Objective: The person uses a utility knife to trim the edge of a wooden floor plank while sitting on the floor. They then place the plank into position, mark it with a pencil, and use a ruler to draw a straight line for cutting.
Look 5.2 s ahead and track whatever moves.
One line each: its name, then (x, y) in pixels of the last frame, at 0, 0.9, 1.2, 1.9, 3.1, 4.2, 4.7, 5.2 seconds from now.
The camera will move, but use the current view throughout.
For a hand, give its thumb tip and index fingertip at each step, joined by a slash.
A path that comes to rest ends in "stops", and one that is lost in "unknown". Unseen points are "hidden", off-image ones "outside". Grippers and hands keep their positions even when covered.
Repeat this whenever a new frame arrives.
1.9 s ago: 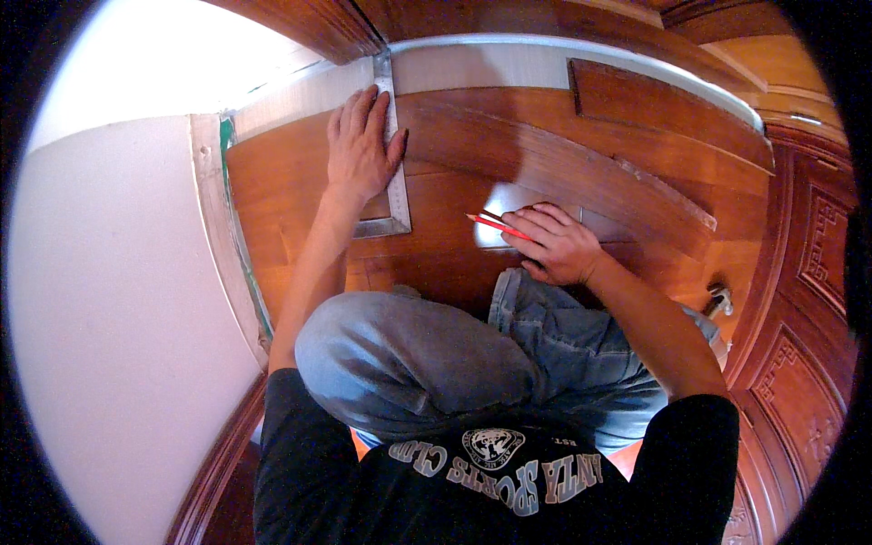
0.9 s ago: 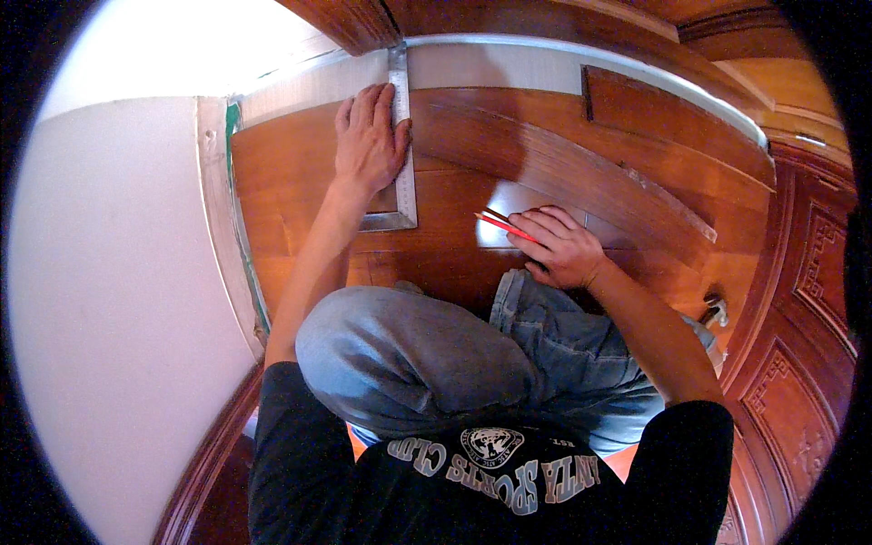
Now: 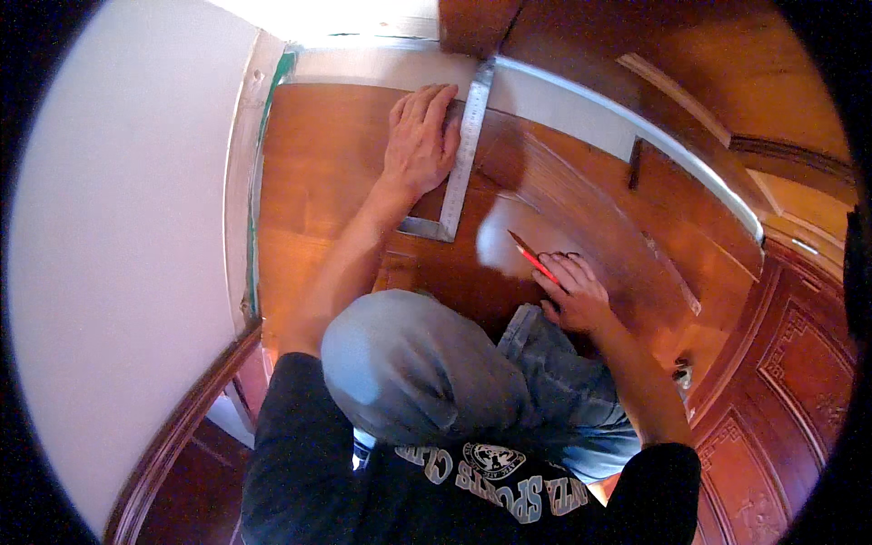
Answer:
metal L-shaped square ruler: (463, 161) (467, 154) (467, 152) (467, 161) (665, 362) (590, 282) (576, 275) (573, 271)
red pencil: (535, 260) (546, 282) (547, 288) (534, 257) (654, 369) (615, 300) (602, 288) (587, 284)
left hand: (457, 122)/(454, 89) (453, 124)/(456, 93) (448, 124)/(454, 92) (442, 166)/(441, 141) (513, 422)/(536, 412) (547, 200)/(592, 164) (584, 262)/(611, 225) (575, 263)/(608, 222)
right hand: (545, 304)/(536, 274) (548, 311)/(540, 284) (551, 314)/(540, 287) (539, 299)/(530, 264) (602, 382)/(638, 360) (562, 309)/(595, 293) (544, 300)/(583, 283) (526, 312)/(570, 287)

